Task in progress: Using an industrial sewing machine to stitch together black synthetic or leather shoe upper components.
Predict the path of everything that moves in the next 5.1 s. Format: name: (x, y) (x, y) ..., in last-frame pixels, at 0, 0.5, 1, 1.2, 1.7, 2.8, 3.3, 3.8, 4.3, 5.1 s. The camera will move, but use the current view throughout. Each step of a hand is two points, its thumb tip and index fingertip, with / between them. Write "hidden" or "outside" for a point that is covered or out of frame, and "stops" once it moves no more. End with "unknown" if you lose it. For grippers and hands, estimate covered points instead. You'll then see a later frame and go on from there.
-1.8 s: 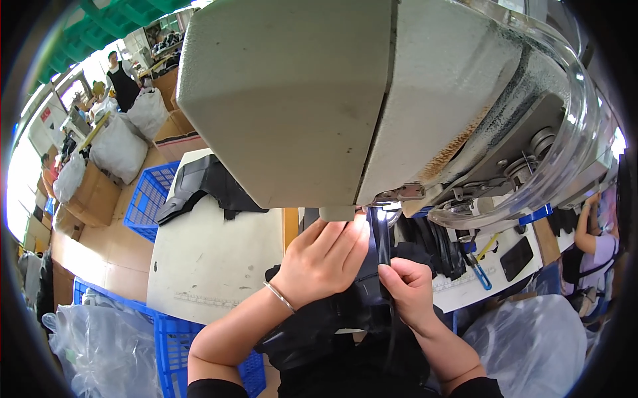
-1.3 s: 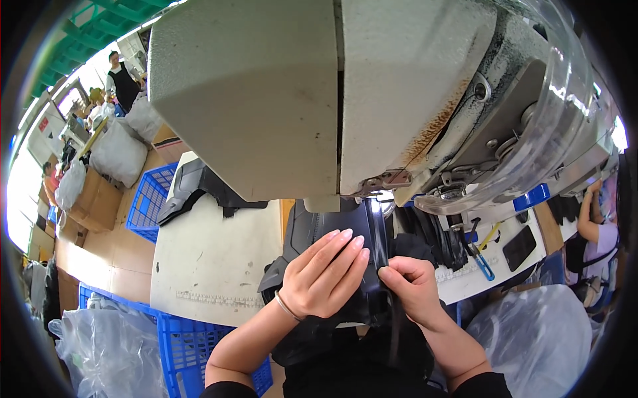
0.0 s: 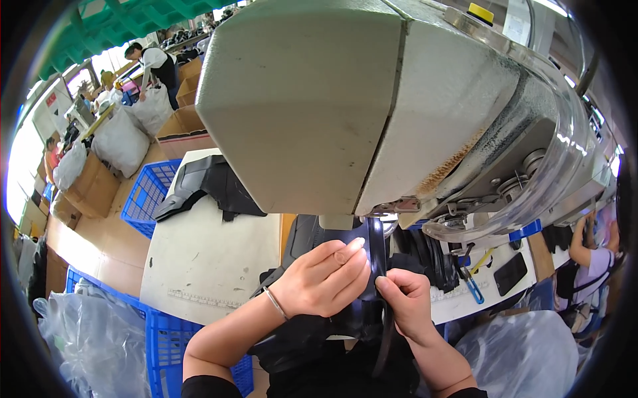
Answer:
black shoe upper with zipper: (367, 261) (368, 261) (366, 252) (368, 250) (373, 240) (393, 245) stops
left hand: (354, 270)/(361, 263) (350, 255)/(355, 254) (345, 248)/(355, 235) (343, 250)/(356, 233) (344, 242)/(355, 231) (348, 249)/(362, 238) (343, 254)/(358, 234) (350, 245)/(363, 231) (345, 256)/(359, 237) (348, 256)/(361, 238)
right hand: (375, 281)/(373, 293) (373, 262)/(374, 277) (376, 247)/(372, 256) (377, 244)/(374, 251) (404, 270)/(391, 290) (371, 254)/(363, 250) (369, 253)/(360, 250) (371, 244)/(364, 241) (373, 257)/(359, 267) (374, 258)/(360, 269)

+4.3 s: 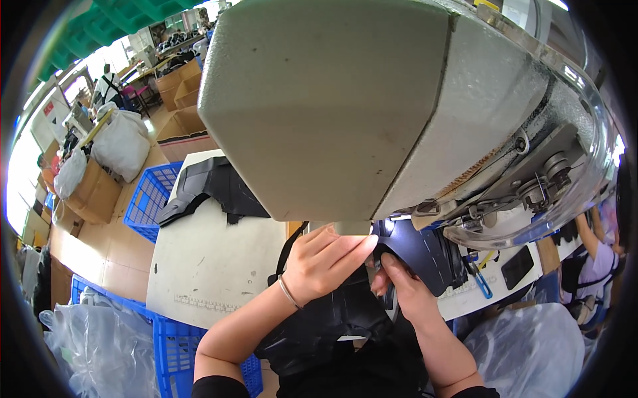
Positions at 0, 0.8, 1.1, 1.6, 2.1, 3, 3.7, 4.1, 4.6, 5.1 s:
black shoe upper with zipper: (405, 246) (405, 246) (406, 246) (404, 240) (401, 231) (395, 228) (389, 254) stops
left hand: (354, 257)/(368, 238) (357, 257)/(371, 239) (356, 254)/(370, 239) (354, 241)/(365, 231) (359, 234)/(368, 229) (353, 236)/(365, 231) (359, 246)/(374, 231) (359, 245)/(373, 231) (361, 243)/(373, 231) (362, 240)/(372, 230)
right hand: (382, 257)/(368, 267) (384, 259)/(369, 269) (382, 259)/(368, 271) (436, 234)/(432, 252) (441, 229)/(442, 223) (388, 205)/(379, 200) (415, 249)/(410, 225) (415, 252)/(410, 228) (419, 246)/(414, 221) (422, 234)/(412, 217)

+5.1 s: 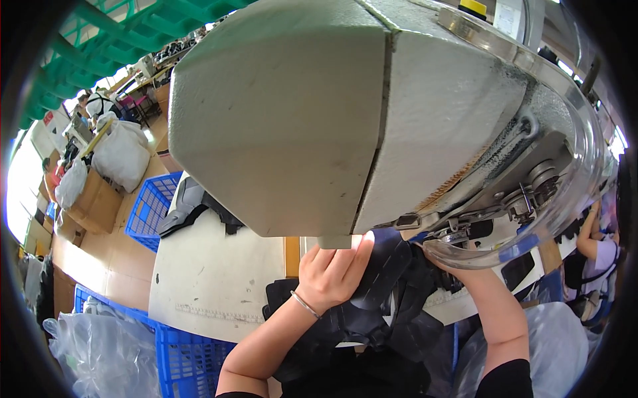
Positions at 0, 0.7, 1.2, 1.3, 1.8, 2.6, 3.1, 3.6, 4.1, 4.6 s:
black shoe upper with zipper: (387, 259) (385, 259) (403, 270) (415, 236) (417, 270) (396, 290) (374, 284) (375, 284) (374, 287) (380, 283)
left hand: (357, 248)/(366, 237) (358, 249)/(372, 236) (356, 258)/(365, 244) (349, 260)/(349, 245) (374, 288)/(361, 255) (363, 251)/(375, 245) (348, 264)/(341, 254) (354, 255)/(364, 236) (356, 253)/(365, 237) (354, 256)/(365, 248)
right hand: (418, 240)/(408, 222) (415, 242)/(407, 222) (442, 237)/(445, 223) (424, 239)/(420, 233) (372, 324)/(376, 292) (388, 349)/(379, 343) (385, 256)/(414, 267) (381, 257)/(399, 261) (384, 253)/(402, 260) (393, 248)/(388, 245)

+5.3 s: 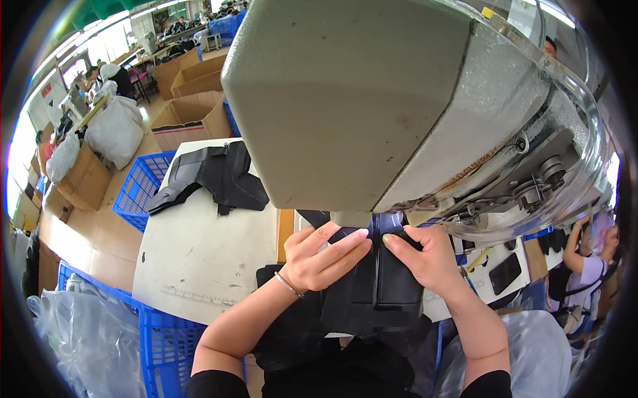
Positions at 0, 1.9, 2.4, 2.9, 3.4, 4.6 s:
black shoe upper with zipper: (375, 275) (380, 260) (376, 261) (394, 254) (382, 250) (385, 267)
left hand: (353, 243)/(364, 240) (347, 242)/(361, 230) (342, 252)/(361, 224) (375, 269)/(357, 230) (368, 262)/(358, 238) (352, 257)/(367, 248)
right hand: (387, 240)/(393, 249) (388, 226)/(388, 213) (405, 238)/(414, 220) (387, 275)/(384, 265) (385, 272)/(389, 260) (386, 290)/(387, 281)

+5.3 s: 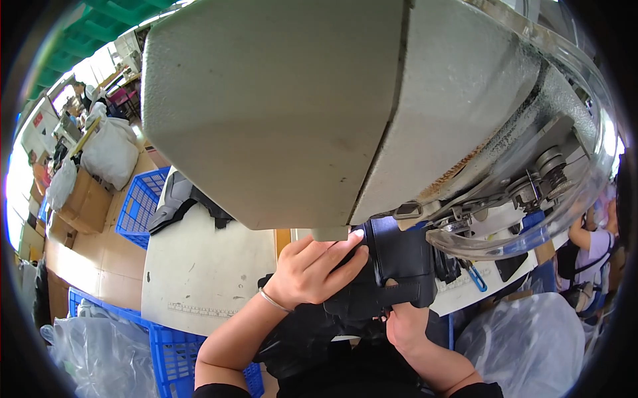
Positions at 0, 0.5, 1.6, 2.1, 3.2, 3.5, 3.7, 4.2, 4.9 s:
black shoe upper with zipper: (383, 266) (383, 259) (385, 250) (384, 249) (384, 241) (381, 234) (381, 234) (378, 226) (380, 222)
left hand: (347, 254)/(362, 250) (345, 249)/(357, 241) (346, 263)/(359, 251) (347, 265)/(358, 254) (343, 250)/(354, 236) (341, 246)/(354, 231) (340, 251)/(355, 236) (341, 240)/(353, 231) (348, 250)/(357, 232)
right hand: (386, 287)/(384, 282) (385, 280)/(385, 270) (382, 264)/(381, 254) (381, 267)/(380, 264) (378, 247)/(380, 248) (377, 239)/(375, 241) (379, 243)/(377, 244) (376, 237)/(377, 239) (377, 263)/(384, 254)

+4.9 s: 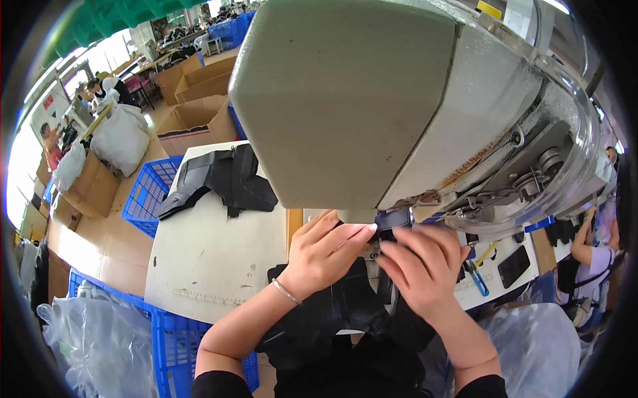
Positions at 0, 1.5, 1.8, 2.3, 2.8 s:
black shoe upper with zipper: (392, 219) (377, 223) (379, 220) (372, 220) (372, 216)
left hand: (360, 244)/(369, 227) (357, 228)/(368, 227) (356, 227)/(367, 226) (350, 225)/(358, 221) (344, 218)/(351, 217)
right hand: (387, 258)/(395, 249) (392, 238)/(390, 225) (394, 237)/(392, 225) (390, 232)/(391, 221) (387, 221)/(390, 211)

